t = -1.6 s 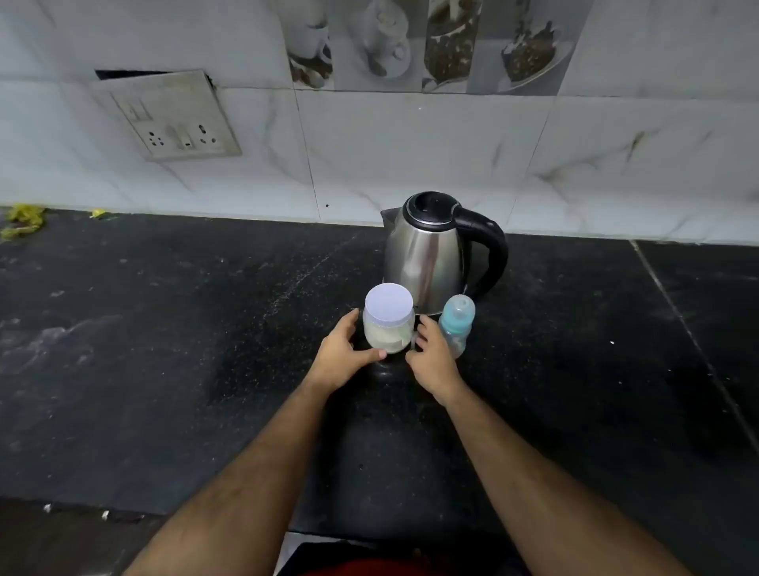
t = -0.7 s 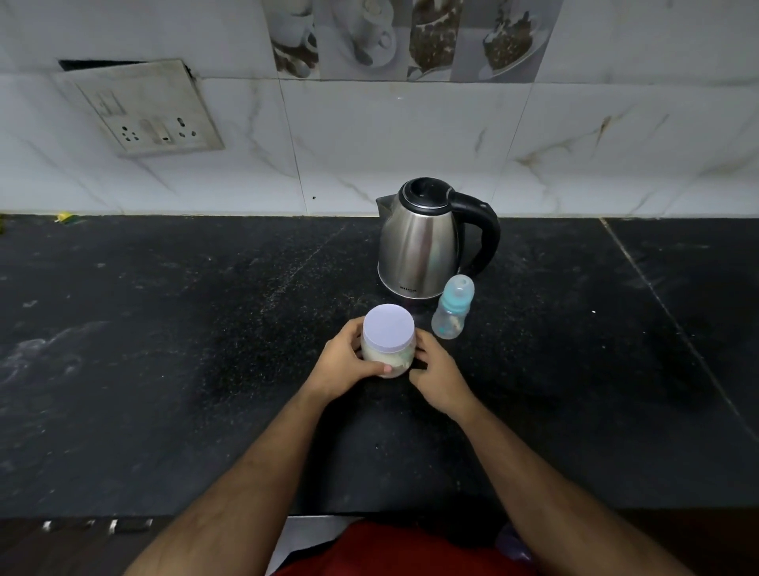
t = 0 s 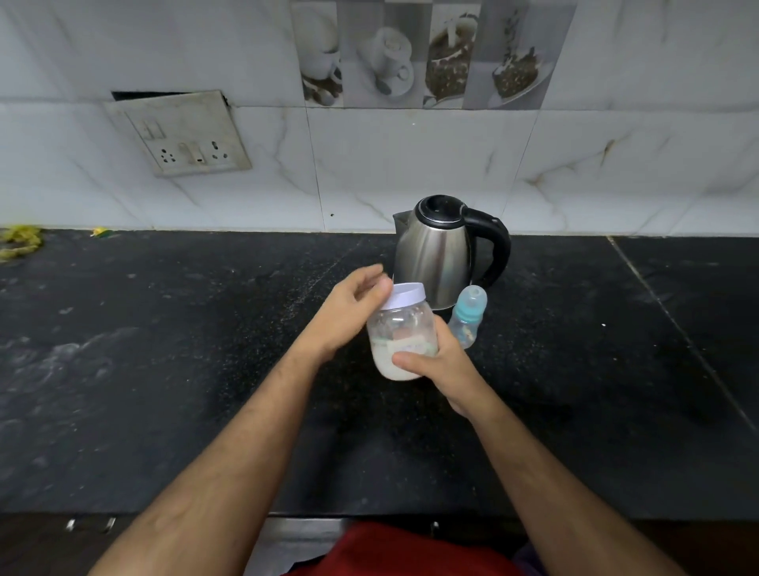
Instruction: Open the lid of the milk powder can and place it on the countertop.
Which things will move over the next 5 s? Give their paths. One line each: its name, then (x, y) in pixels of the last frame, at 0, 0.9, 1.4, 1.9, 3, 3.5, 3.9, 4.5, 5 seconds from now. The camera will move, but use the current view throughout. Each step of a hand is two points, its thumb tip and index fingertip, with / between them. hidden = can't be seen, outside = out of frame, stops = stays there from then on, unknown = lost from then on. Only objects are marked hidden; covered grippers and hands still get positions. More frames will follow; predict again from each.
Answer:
lavender jar lid: (402, 293) (422, 282) (408, 284) (399, 290) (398, 294) (375, 282) (331, 326) (321, 345) (322, 345)
left hand: (390, 282)/(386, 270) (438, 290)/(420, 267) (420, 270)/(415, 262) (423, 295)/(404, 259) (413, 322)/(397, 266) (376, 271)/(381, 277) (329, 327)/(331, 327) (322, 354)/(303, 351) (311, 342)/(295, 333)
right hand: (390, 360)/(399, 315) (391, 343)/(415, 306) (388, 344)/(405, 307) (388, 358)/(410, 313) (390, 357)/(417, 309) (390, 361)/(417, 310) (392, 360)/(418, 310) (388, 365)/(414, 317) (388, 369)/(414, 326)

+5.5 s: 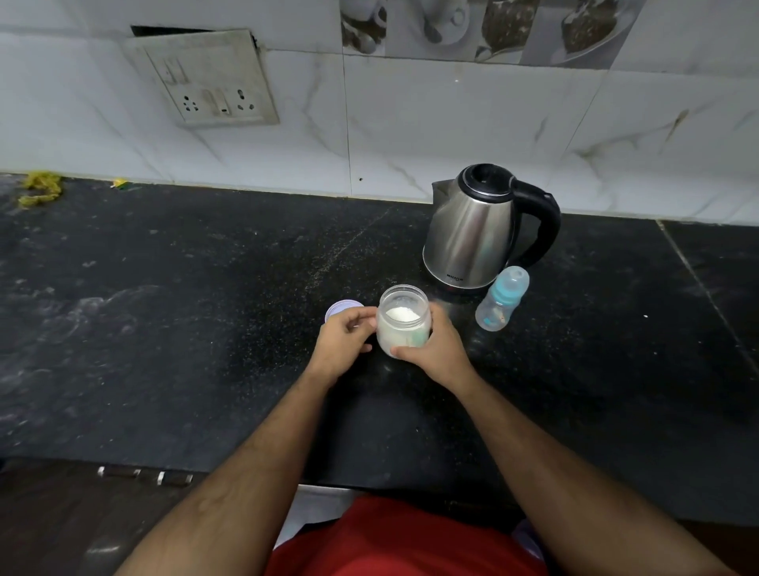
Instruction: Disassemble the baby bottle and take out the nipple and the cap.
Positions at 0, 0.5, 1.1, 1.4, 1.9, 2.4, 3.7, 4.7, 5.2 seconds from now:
clear milk powder jar: (403, 323) (384, 312) stops
clear baby bottle body: (496, 312) (496, 312) (496, 312) (496, 312) (494, 315) (512, 346) (549, 374) (575, 375) (556, 368)
clear dome bottle cap: (512, 280) (512, 280) (512, 280) (512, 280) (511, 281) (532, 310) (565, 316) (512, 324) hidden
nipple with blue ring: (508, 292) (508, 292) (508, 292) (508, 292) (506, 293) (530, 323) (564, 341) (592, 338) (573, 323)
small light blue scoop: (415, 335) (394, 324) stops
left hand: (373, 320)/(381, 313) (356, 317)/(359, 303) (383, 357)/(384, 347) (453, 350)/(451, 335) (498, 316)/(493, 284) (520, 339)/(514, 316) (566, 326)/(557, 302) (520, 342)/(503, 304) (574, 308)/(562, 307)
right hand: (395, 355)/(412, 320) (372, 342)/(394, 300) (414, 346)/(431, 313) (484, 344)/(489, 337) (499, 323)/(506, 295) (509, 350)/(515, 321) (542, 369)/(553, 347) (569, 369)/(586, 345) (554, 355)/(548, 333)

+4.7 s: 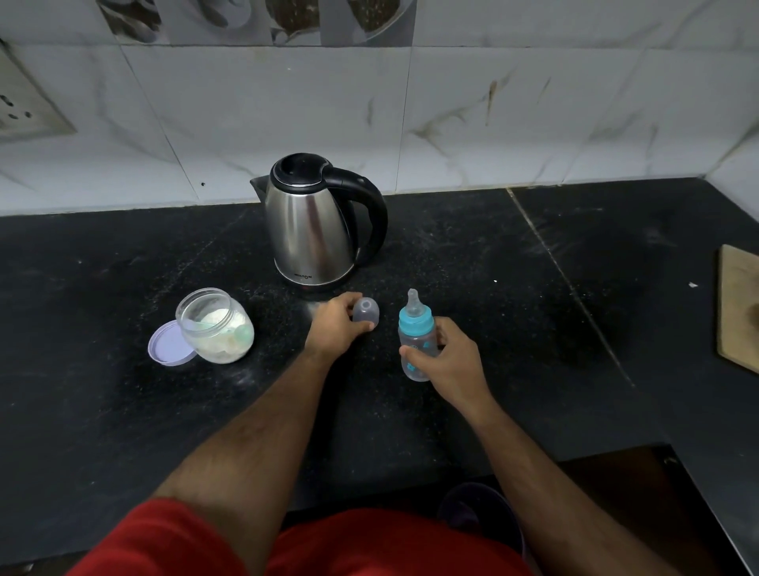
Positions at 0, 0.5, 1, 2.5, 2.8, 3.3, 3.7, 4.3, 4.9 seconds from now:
clear baby bottle body: (419, 353) (388, 353) (362, 353) (361, 352) (343, 364) (345, 357) (355, 351) (382, 341) (387, 338)
nipple with blue ring: (415, 316) (378, 307) (336, 301) (344, 309) (317, 320) (321, 316) (306, 303) (318, 317) (315, 318)
left hand: (374, 329)/(357, 294) (375, 292)/(383, 290) (368, 310)/(373, 309) (335, 315)/(353, 300) (352, 327)/(346, 288) (341, 326)/(338, 308) (340, 301)/(320, 299) (341, 326)/(316, 309) (338, 331)/(306, 302)
right hand: (403, 350)/(420, 322) (371, 342)/(370, 319) (338, 360)/(337, 356) (335, 359)/(348, 328) (318, 377)/(327, 337) (322, 370)/(339, 338) (332, 368)/(352, 339) (362, 362)/(380, 337) (368, 357)/(385, 328)

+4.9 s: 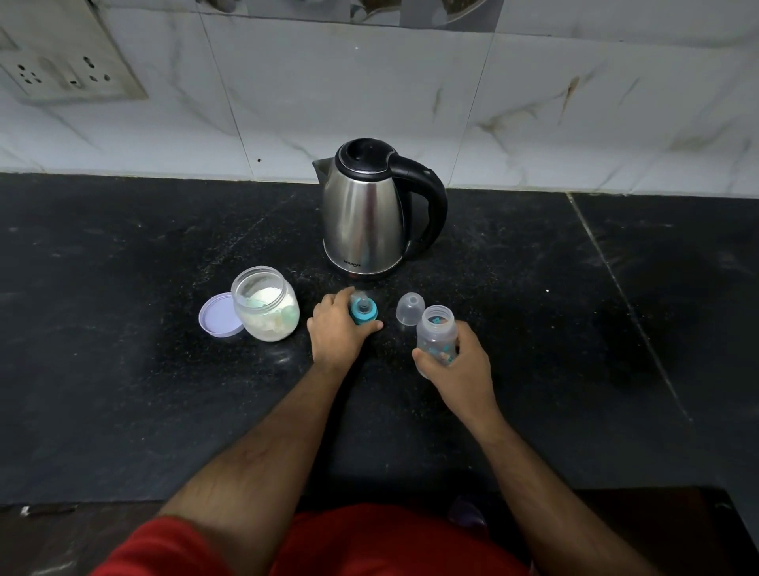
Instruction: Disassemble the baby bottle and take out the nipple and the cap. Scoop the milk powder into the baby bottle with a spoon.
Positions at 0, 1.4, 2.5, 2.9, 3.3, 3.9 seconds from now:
clear baby bottle body: (436, 338) (326, 337) stops
nipple with blue ring: (363, 309) (344, 315) stops
left hand: (382, 323)/(352, 290) (299, 367)/(301, 334) (274, 328)/(252, 281) (263, 346)/(270, 283) stops
right hand: (413, 355)/(433, 328) (307, 361)/(324, 321) (271, 282)/(259, 288) (271, 311)/(267, 308) (282, 310)/(288, 307) (269, 287)/(272, 290)

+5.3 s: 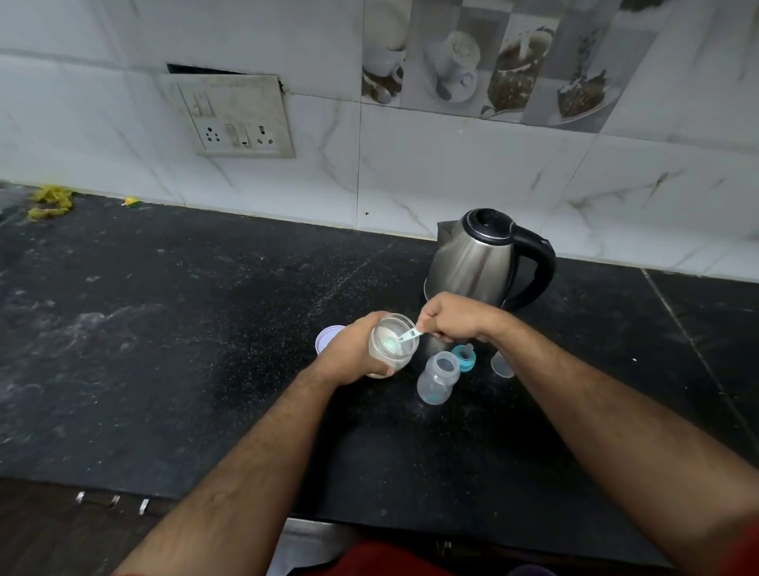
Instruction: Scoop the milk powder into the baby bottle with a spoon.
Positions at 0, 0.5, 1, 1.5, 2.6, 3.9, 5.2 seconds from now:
small light blue scoop: (406, 337) (411, 336) (422, 321) (463, 356) (456, 368) hidden (374, 333)
left hand: (392, 375)/(392, 320) (397, 374)/(394, 323) (399, 371)/(370, 314) (428, 402)/(420, 371) (447, 392)/(437, 356) (387, 366)/(358, 325) (410, 398)/(396, 367)
right hand: (418, 329)/(431, 337) (429, 331)/(437, 340) (445, 322)/(444, 329) (486, 360)/(481, 365) (474, 387)/(470, 375) (401, 330)/(398, 333) (457, 317)/(443, 310)

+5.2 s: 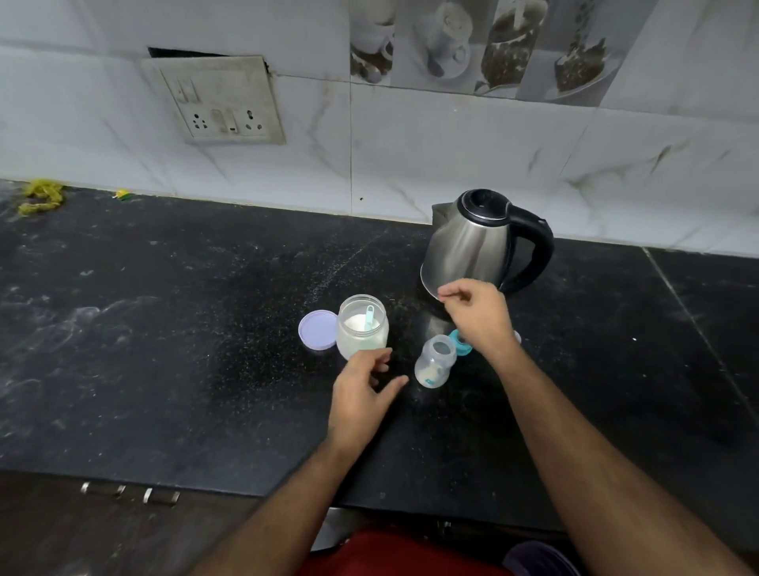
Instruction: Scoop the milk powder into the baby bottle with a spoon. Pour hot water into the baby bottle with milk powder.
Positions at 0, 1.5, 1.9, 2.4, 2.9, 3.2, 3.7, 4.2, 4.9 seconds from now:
clear baby bottle body: (435, 362) (445, 322) (444, 329) (448, 343) (439, 370) (431, 387) (440, 388) (442, 380) (437, 373)
steel electric kettle with black handle: (471, 247) (472, 248) (478, 237) (527, 228) (540, 330) (534, 378) (552, 400) (564, 385) (566, 374)
left hand: (406, 383)/(391, 352) (451, 343)/(435, 315) (451, 348)/(434, 321) (455, 361)/(440, 332) (447, 388)/(433, 356) (439, 407)/(427, 369) (444, 407)/(437, 371) (447, 400)/(439, 363) (440, 393)/(433, 356)
right hand: (452, 300)/(438, 293) (516, 266)/(521, 260) (525, 251)/(530, 245) (593, 244)/(608, 243) (614, 351)/(635, 356) (610, 401)/(627, 406) (629, 399)/(651, 405) (631, 360)/(646, 366) (631, 342)/(630, 337)

